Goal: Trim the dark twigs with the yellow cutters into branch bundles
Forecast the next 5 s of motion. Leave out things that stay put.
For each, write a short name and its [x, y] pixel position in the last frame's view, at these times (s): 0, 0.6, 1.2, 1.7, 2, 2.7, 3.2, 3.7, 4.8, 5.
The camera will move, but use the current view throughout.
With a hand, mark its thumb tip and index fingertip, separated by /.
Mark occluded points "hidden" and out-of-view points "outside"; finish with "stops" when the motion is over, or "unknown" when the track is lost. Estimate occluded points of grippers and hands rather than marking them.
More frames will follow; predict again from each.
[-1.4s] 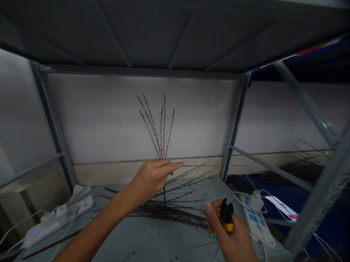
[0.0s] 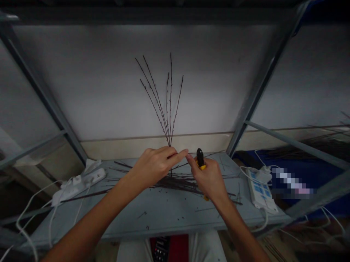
yellow-handled cutters: [202, 167] [200, 189] [204, 183] [199, 177] [200, 181] [225, 174] [219, 171] [218, 172] [215, 172] [210, 179]
dark forked twig branch: [145, 177] [151, 173] [160, 168] [160, 175] [161, 180] [171, 171] [162, 171] [162, 173] [156, 175] [152, 171]
right hand: [185, 156]/[194, 172] [186, 173]/[187, 186] [193, 168]/[194, 159] [189, 164]/[191, 167] [188, 167]/[189, 168] [208, 164]/[207, 165] [202, 161]/[202, 168] [202, 162]/[205, 167] [201, 163]/[203, 169] [195, 168]/[196, 170]

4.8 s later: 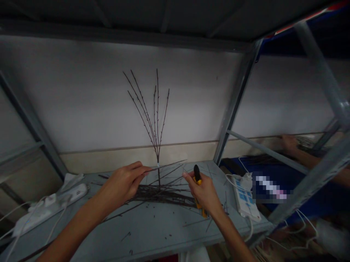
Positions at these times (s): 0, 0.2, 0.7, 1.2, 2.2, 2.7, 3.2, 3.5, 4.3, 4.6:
yellow-handled cutters: [199, 183] [194, 190] [189, 188] [190, 190] [198, 190] [193, 186] [192, 187] [193, 188] [180, 165] [189, 173]
dark forked twig branch: [139, 189] [134, 185] [134, 184] [147, 197] [146, 173] [146, 180] [146, 185] [140, 182] [117, 164] [115, 160]
left hand: [146, 174]/[155, 173] [146, 167]/[151, 169] [152, 163]/[155, 167] [176, 193]/[168, 187] [170, 167]/[161, 168] [171, 173]/[156, 172] [171, 176]/[159, 176] [165, 168]/[151, 169] [153, 127]/[141, 129] [147, 122]/[147, 120]
right hand: [185, 174]/[188, 180] [180, 179]/[182, 182] [177, 177]/[177, 177] [178, 176]/[179, 182] [181, 183]/[190, 192] [175, 178]/[183, 188] [176, 175]/[188, 191] [177, 177]/[188, 193] [163, 154]/[163, 158] [175, 161]/[176, 164]

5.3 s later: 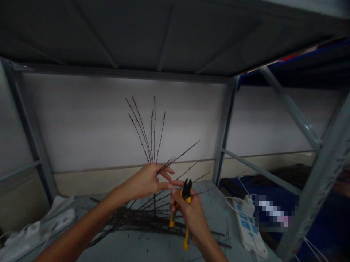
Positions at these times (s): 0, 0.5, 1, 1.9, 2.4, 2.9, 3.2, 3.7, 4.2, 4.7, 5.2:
yellow-handled cutters: [185, 202] [193, 211] [188, 206] [194, 209] [202, 205] [199, 201] [199, 201] [198, 200] [197, 198] [214, 200] [212, 192]
dark forked twig branch: [145, 193] [147, 190] [152, 201] [156, 197] [156, 197] [154, 198] [154, 198] stops
left hand: [174, 188]/[174, 175] [176, 172]/[179, 172] [181, 197]/[184, 188] [182, 191]/[177, 188] [183, 195]/[175, 189] [183, 199]/[176, 193] [181, 198]/[177, 195] [181, 200]/[178, 197] [180, 199]/[173, 193] [182, 194]/[175, 192] [178, 194]/[174, 194]
right hand: [172, 188]/[171, 184] [182, 193]/[187, 191] [177, 191]/[177, 196] [180, 196]/[180, 197] [185, 195]/[188, 196] [184, 190]/[188, 199] [182, 191]/[188, 200] [183, 189]/[191, 206] [184, 189]/[191, 206] [196, 184]/[197, 187] [195, 181]/[198, 188]

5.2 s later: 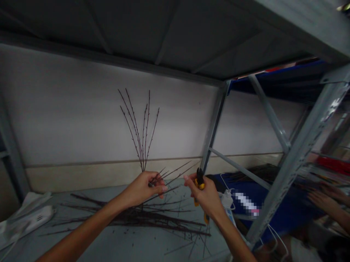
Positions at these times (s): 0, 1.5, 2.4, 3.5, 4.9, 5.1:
yellow-handled cutters: [201, 186] [191, 185] [186, 178] [191, 178] [187, 186] [186, 184]
dark forked twig branch: [146, 194] [140, 191] [134, 194] [134, 197] [127, 195] [129, 194]
left hand: [169, 188]/[164, 188] [162, 185]/[158, 187] [156, 186]/[152, 188] [157, 193]/[153, 196] [151, 182]/[148, 187] [152, 187]/[149, 192]
right hand: [185, 176]/[187, 182] [181, 173]/[183, 191] [173, 173]/[180, 188] [178, 173]/[187, 192] [175, 176]/[178, 186] [176, 173]/[177, 172]

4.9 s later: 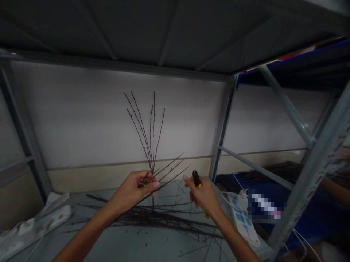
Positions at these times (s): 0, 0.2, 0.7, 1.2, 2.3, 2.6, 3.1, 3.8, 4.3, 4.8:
yellow-handled cutters: [198, 186] [196, 184] [203, 186] [192, 179] [167, 148] [163, 148] [163, 149] [156, 148] [147, 138] [175, 128]
dark forked twig branch: [138, 195] [140, 194] [144, 190] [148, 196] [133, 188] [133, 188] [130, 190] [127, 193] [119, 182] [83, 131]
left hand: [160, 183]/[158, 187] [162, 187]/[159, 192] [165, 189]/[154, 187] [169, 195]/[165, 196] [147, 180]/[147, 185] [146, 180]/[147, 186] [145, 180]/[144, 186] [144, 179]/[137, 189] [137, 168]/[127, 177] [110, 110]/[94, 123]
right hand: [185, 176]/[188, 186] [185, 173]/[186, 172] [190, 174]/[190, 178] [178, 175]/[179, 180] [162, 149]/[169, 149] [158, 149]/[167, 149] [158, 150]/[165, 149] [144, 152]/[161, 151] [140, 145]/[153, 142] [157, 127]/[166, 140]

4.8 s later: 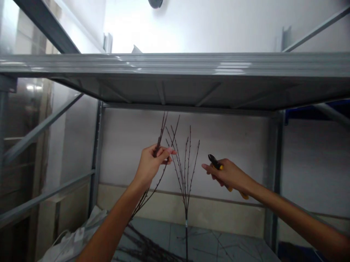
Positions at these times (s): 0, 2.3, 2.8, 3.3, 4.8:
yellow-handled cutters: [220, 167] hidden hidden hidden outside
left hand: [172, 149]/[160, 158] outside outside outside outside

